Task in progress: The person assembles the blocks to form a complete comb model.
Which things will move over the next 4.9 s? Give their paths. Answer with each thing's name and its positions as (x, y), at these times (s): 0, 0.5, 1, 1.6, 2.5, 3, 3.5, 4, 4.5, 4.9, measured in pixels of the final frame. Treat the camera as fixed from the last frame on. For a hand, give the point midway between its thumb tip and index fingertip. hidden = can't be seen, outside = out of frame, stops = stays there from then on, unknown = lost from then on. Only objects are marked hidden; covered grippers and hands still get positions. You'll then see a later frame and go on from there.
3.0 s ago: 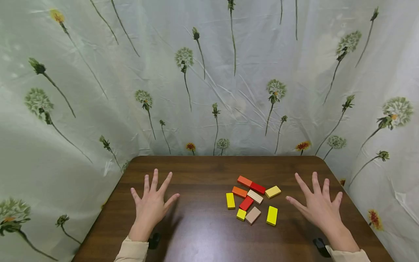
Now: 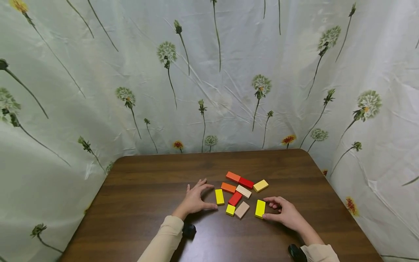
bright yellow rectangular block: (219, 196) (219, 196) (219, 196) (219, 196) (196, 178) stops
bright yellow rectangular block: (260, 209) (260, 209) (260, 209) (260, 209) (260, 209) (260, 209) (260, 209) (260, 208) (261, 205) (259, 195)
left hand: (213, 198) (216, 200) (217, 199) (217, 198) (193, 180) stops
right hand: (261, 210) (261, 210) (261, 209) (261, 209) (261, 210) (262, 210) (261, 210) (263, 211) (264, 209) (261, 198)

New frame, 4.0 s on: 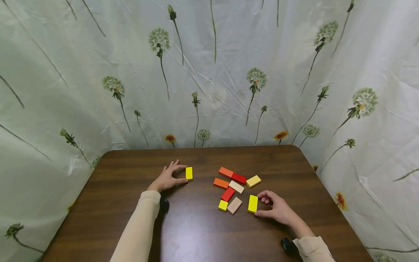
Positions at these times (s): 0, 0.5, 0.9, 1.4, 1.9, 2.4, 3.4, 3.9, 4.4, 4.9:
bright yellow rectangular block: (253, 204) (254, 201) (252, 191) (227, 182) (207, 184) (197, 188) (191, 188) stops
right hand: (255, 207) (256, 205) (254, 194) (229, 185) (209, 187) (198, 190) (191, 190) (191, 188) stops

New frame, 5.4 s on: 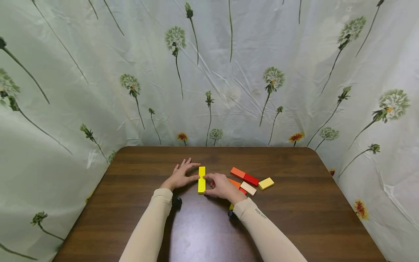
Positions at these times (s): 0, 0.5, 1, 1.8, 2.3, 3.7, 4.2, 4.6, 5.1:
right hand: (201, 187) (201, 187) (201, 187) (209, 186) (230, 180) (267, 185) (270, 184) stops

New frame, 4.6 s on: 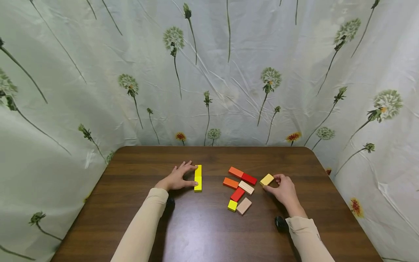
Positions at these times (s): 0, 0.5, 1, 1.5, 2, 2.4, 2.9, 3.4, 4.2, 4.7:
pale yellow rectangular block: (267, 180) (266, 179) (246, 176) (220, 190) (206, 199) (200, 201) (197, 201) stops
right hand: (268, 183) (268, 182) (248, 180) (221, 194) (206, 202) (199, 204) (197, 205) (198, 202) stops

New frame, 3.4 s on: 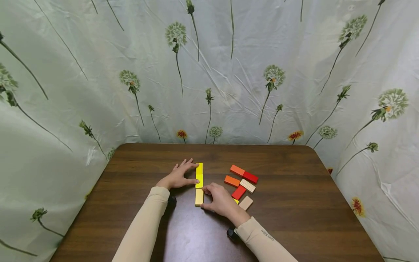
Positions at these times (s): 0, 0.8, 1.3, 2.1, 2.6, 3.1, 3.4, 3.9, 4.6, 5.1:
small yellow cube: (236, 202) (236, 202) (236, 202) (236, 202) (236, 202) (236, 202) (235, 203) (231, 207) (228, 208) (224, 206)
right hand: (199, 200) (198, 199) (198, 198) (201, 197) (226, 199) (235, 207) (236, 209) (232, 213) (229, 213) (225, 210)

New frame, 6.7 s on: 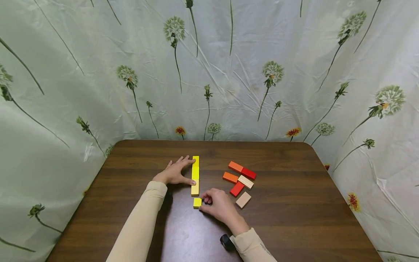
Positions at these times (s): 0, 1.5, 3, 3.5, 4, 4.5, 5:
right hand: (198, 206) (194, 200) (194, 201) (194, 201) (194, 201) (198, 197) (223, 178)

